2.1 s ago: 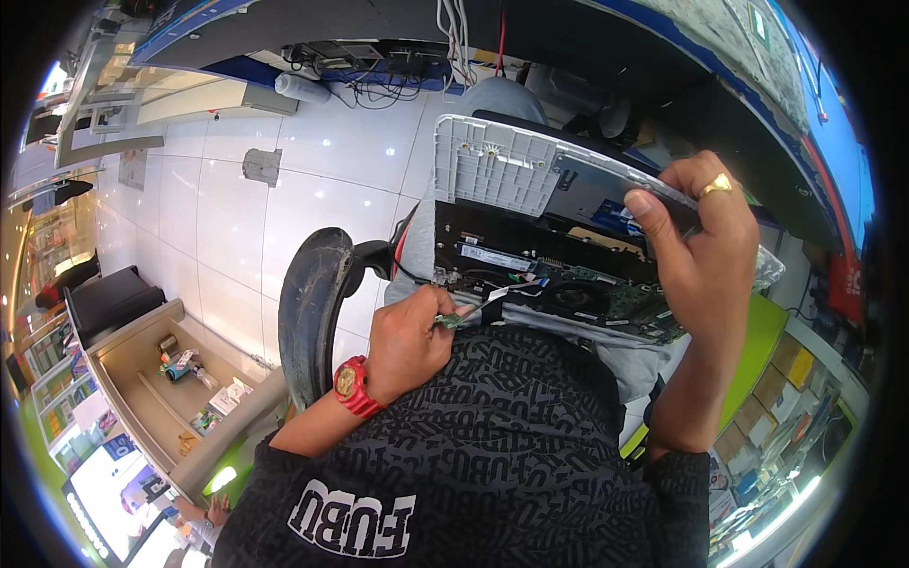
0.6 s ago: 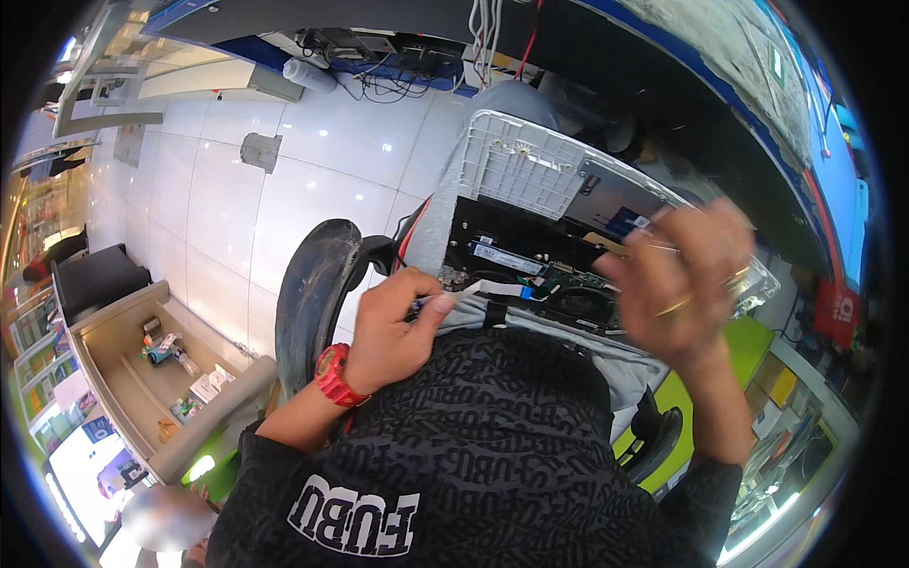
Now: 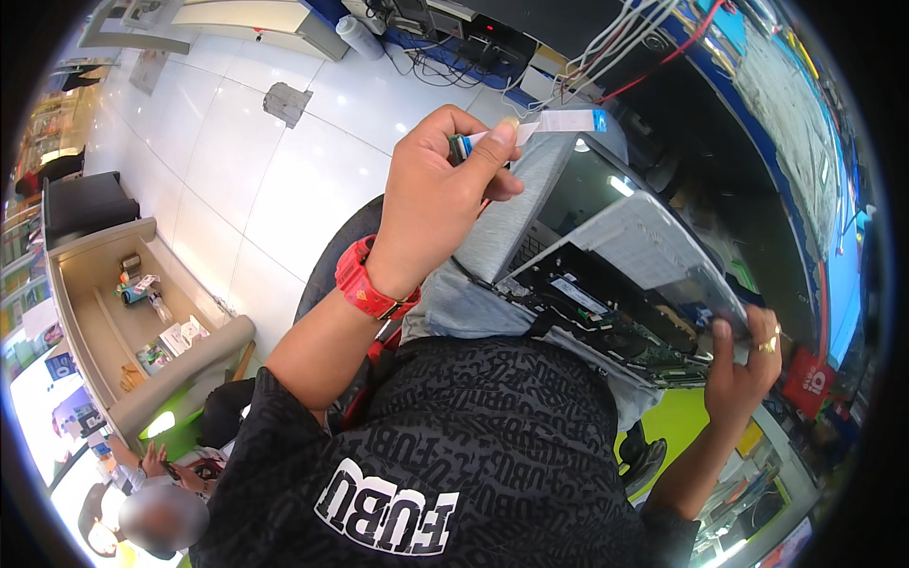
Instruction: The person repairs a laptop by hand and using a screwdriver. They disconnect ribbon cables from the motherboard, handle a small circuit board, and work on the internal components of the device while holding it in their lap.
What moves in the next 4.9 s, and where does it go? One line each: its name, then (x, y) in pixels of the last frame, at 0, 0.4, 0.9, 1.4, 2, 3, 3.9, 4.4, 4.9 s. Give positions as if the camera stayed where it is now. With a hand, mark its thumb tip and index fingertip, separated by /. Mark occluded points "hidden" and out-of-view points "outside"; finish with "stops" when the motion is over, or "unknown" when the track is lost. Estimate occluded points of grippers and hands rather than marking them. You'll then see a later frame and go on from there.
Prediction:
opened silver laptop: (618, 277) (606, 289) (621, 297) (653, 294) (673, 298) (637, 297) (638, 284) stops
small circuit board with white ribbon cable: (523, 132) (555, 179) (516, 216) (760, 82) (787, 66) hidden hidden hidden hidden
red and black power cable with plug: (462, 270) (462, 270) (462, 270) (462, 270) (462, 270) (453, 249) (447, 250) stops
left hand: (508, 123)/(501, 141) (531, 182)/(537, 176) (487, 205)/(494, 192) (746, 70)/(728, 54) unknown
right hand: (722, 319)/(741, 311) (709, 377)/(727, 373) (718, 401)/(732, 395) (694, 372)/(723, 374) (693, 372)/(721, 375) (731, 328)/(749, 327) (743, 306)/(753, 307) stops

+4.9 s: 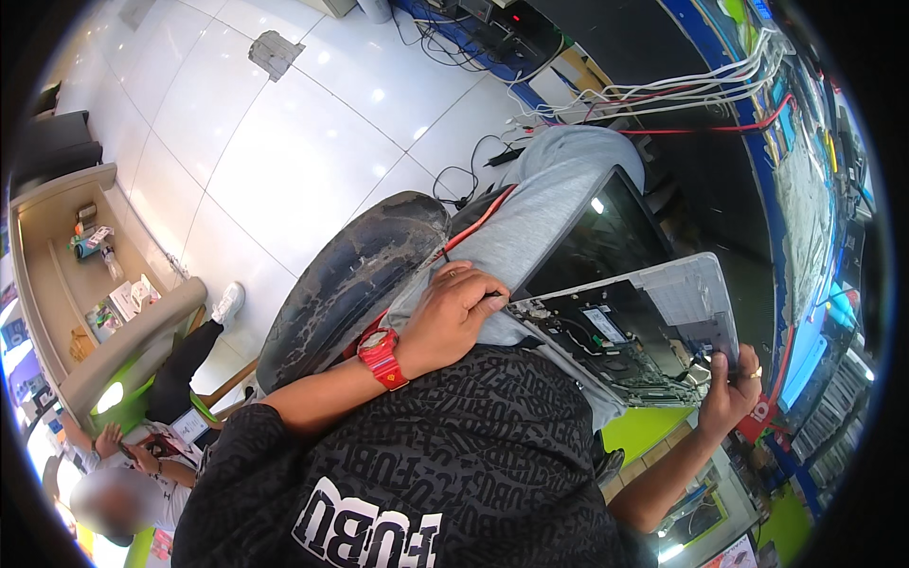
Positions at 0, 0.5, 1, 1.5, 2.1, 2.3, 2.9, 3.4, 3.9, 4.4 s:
opened silver laptop: (632, 317) (631, 311) (632, 313) (642, 305) (659, 333) stops
left hand: (499, 301)/(503, 297) (495, 298)/(502, 285) (492, 299)/(497, 289) (532, 293)/(545, 270) (653, 353)/(625, 340) (652, 356)/(628, 340) (652, 362)/(629, 345) (652, 364)/(634, 351) (651, 359)/(634, 347) (645, 341)/(615, 326)
right hand: (719, 352)/(728, 351) (750, 379)/(757, 362) (703, 406)/(698, 372) (704, 400)/(701, 366) (711, 388)/(706, 356) stops

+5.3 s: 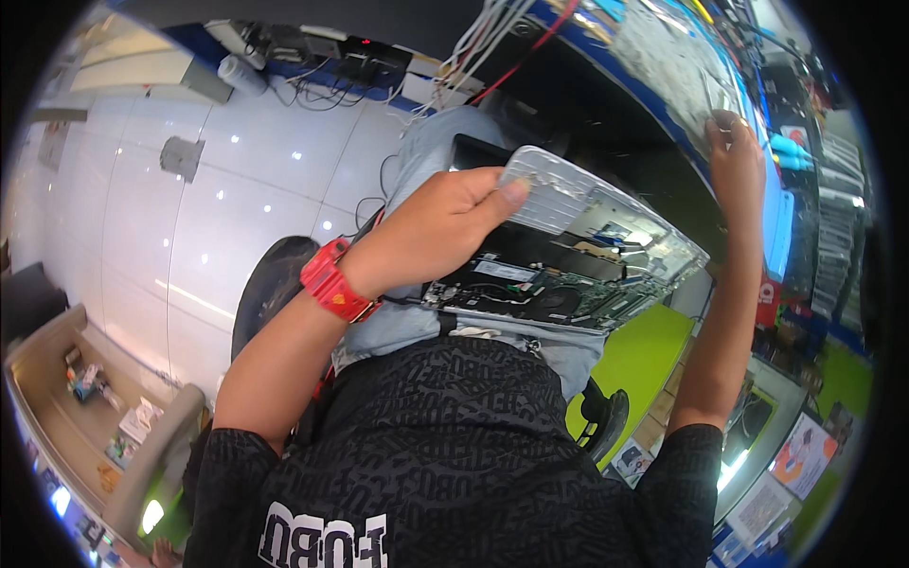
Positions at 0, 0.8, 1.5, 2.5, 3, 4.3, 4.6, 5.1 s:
metal tweezers: (712, 99) (716, 101) (561, 312) (549, 300) (550, 300) (558, 305) (551, 302) (529, 297)
left hand: (526, 187)/(528, 204) (521, 196)/(523, 208) (520, 196)/(512, 214) (521, 195)/(518, 210) (525, 192)/(494, 223) (522, 192)/(516, 211) stops
right hand: (714, 120)/(719, 116) (722, 116)/(726, 111) (572, 340)/(571, 309) (577, 344)/(555, 304) (578, 344)/(555, 303) (583, 343)/(564, 307) (576, 344)/(558, 305) (550, 347)/(540, 305)

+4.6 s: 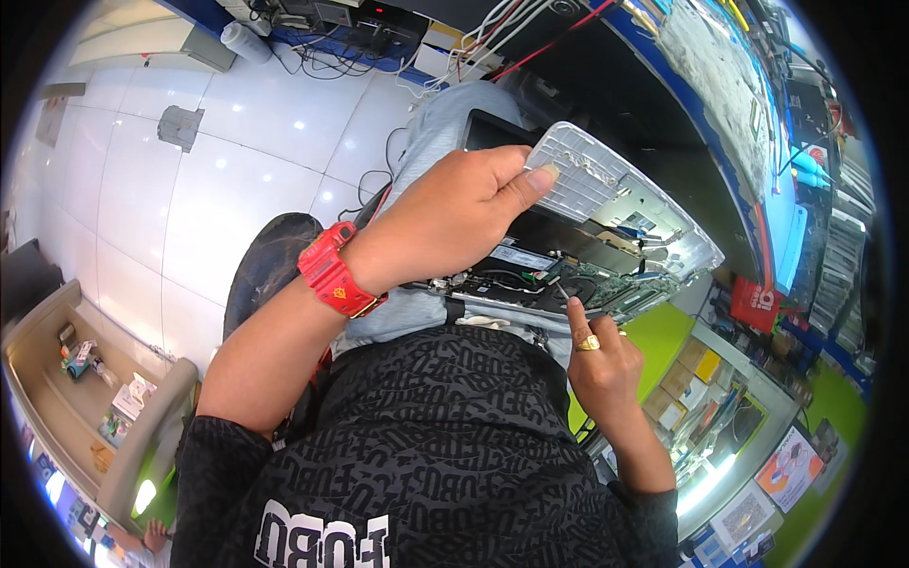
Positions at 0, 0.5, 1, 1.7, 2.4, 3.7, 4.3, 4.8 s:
metal tweezers: (565, 295) (544, 290) (565, 301) (563, 291) (565, 306) (567, 295) stops
left hand: (548, 178)/(531, 196) (542, 176)/(533, 191) (535, 176)/(524, 186) (546, 175)/(523, 199) (546, 177)/(514, 204) (547, 179)/(524, 201) stops
right hand: (586, 340)/(573, 299) (563, 343)/(556, 299) (585, 331)/(575, 302) (574, 319)/(570, 292) (575, 320)/(579, 308) (575, 312)/(579, 301) stops

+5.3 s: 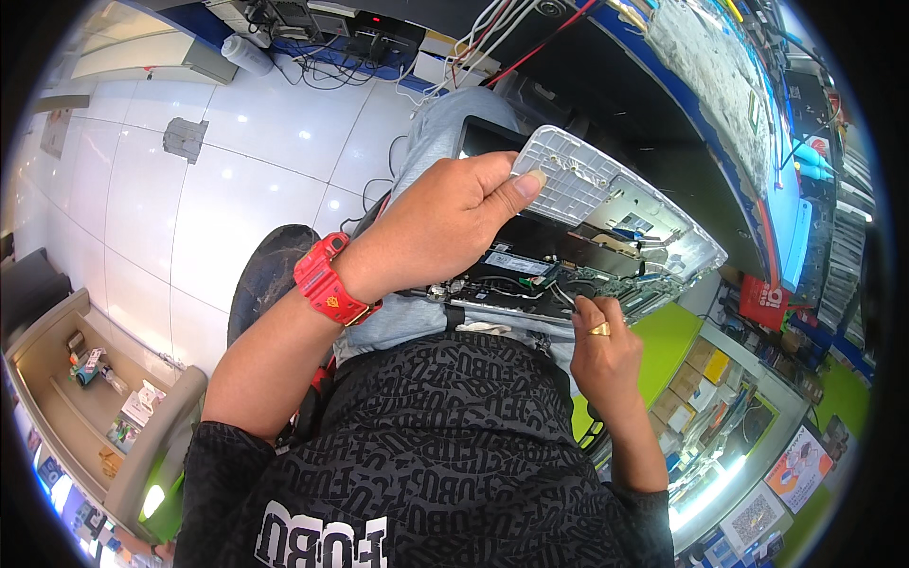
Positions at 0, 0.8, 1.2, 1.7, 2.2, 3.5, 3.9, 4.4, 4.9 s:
left hand: (539, 183)/(520, 208) (537, 184)/(519, 206) (541, 181)/(503, 215) (534, 182)/(518, 202) (532, 180)/(510, 207) (529, 180)/(519, 200) (527, 181)/(523, 195) (529, 178)/(528, 189) (522, 156)/(521, 172)

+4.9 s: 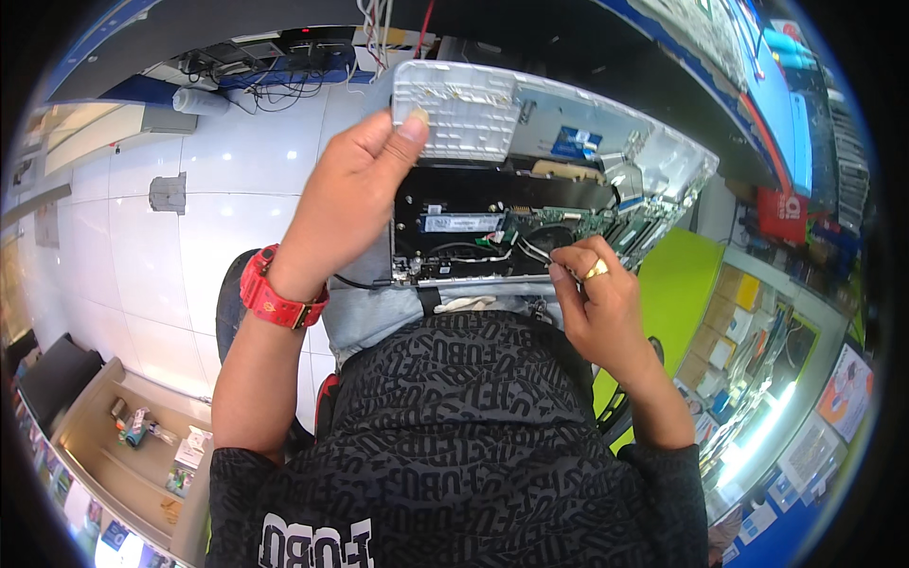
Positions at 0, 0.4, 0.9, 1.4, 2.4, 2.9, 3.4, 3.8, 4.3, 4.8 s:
opened silver laptop: (537, 182) (530, 190) (520, 186) stops
metal tweezers: (540, 256) (546, 264) (551, 264) (548, 259) (526, 223) stops
left hand: (423, 117)/(443, 133) (413, 97)/(430, 113) (407, 90)/(424, 112) (409, 90)/(423, 113) (408, 94)/(418, 108) (407, 91)/(422, 115) (406, 94)/(416, 107) (408, 90)/(423, 115) unknown
right hand: (557, 268)/(560, 260) (561, 280)/(564, 270) (566, 279)/(567, 268) (561, 276)/(561, 263) (555, 252)/(539, 228) stops

